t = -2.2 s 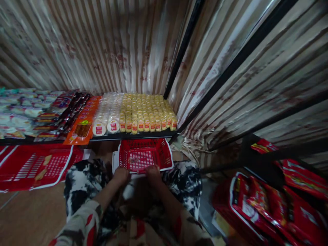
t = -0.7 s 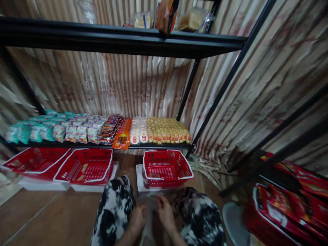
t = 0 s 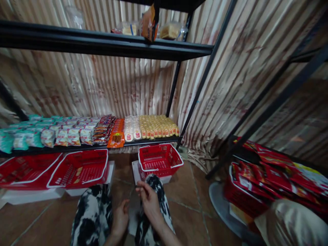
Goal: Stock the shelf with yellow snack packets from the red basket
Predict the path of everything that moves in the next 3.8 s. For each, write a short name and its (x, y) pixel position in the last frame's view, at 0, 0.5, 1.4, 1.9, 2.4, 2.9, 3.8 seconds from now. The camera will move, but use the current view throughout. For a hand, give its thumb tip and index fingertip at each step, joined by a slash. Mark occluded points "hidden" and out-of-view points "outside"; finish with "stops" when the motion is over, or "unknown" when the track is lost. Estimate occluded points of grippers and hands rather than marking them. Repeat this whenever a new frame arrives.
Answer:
left hand: (125, 206)/(131, 201) (102, 200)/(107, 197) (92, 161)/(96, 161) (97, 168)/(101, 167) (96, 139)/(96, 134) (105, 135)/(108, 131) (120, 143)/(124, 141)
right hand: (141, 187)/(138, 184) (132, 168)/(130, 166) (122, 141)/(121, 140) (127, 147)/(125, 146) (113, 130)/(114, 128) (124, 132)/(123, 129) (137, 139)/(137, 135)

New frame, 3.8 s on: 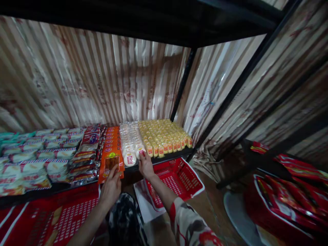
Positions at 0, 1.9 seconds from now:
left hand: (117, 179)/(123, 172) (122, 144)/(124, 143)
right hand: (141, 163)/(139, 155) (131, 158)/(128, 151)

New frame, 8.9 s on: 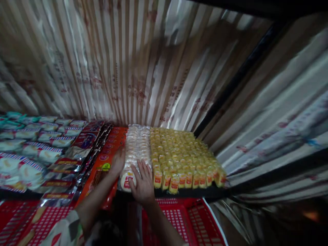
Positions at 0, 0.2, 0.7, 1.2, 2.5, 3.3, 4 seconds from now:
left hand: (124, 151)/(127, 149) (126, 170)/(127, 162) (138, 193)/(140, 184) (169, 205)/(174, 198) (169, 202)/(174, 188) (174, 205)/(178, 190) (174, 206)/(177, 191)
right hand: (130, 179)/(132, 166) (129, 180)/(131, 166) (150, 193)/(147, 180) (179, 205)/(172, 187) (187, 201)/(180, 182) (197, 192)/(200, 179) (216, 184)/(223, 176)

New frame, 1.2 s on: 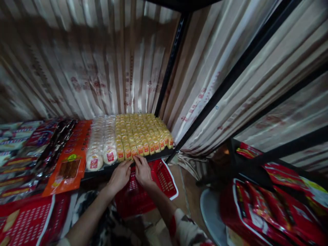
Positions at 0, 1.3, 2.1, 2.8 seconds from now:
left hand: (129, 168)/(134, 162) (132, 168)/(137, 157) stops
right hand: (138, 166)/(133, 156) (145, 162)/(139, 151) (153, 155)/(155, 146) (166, 146)/(172, 140)

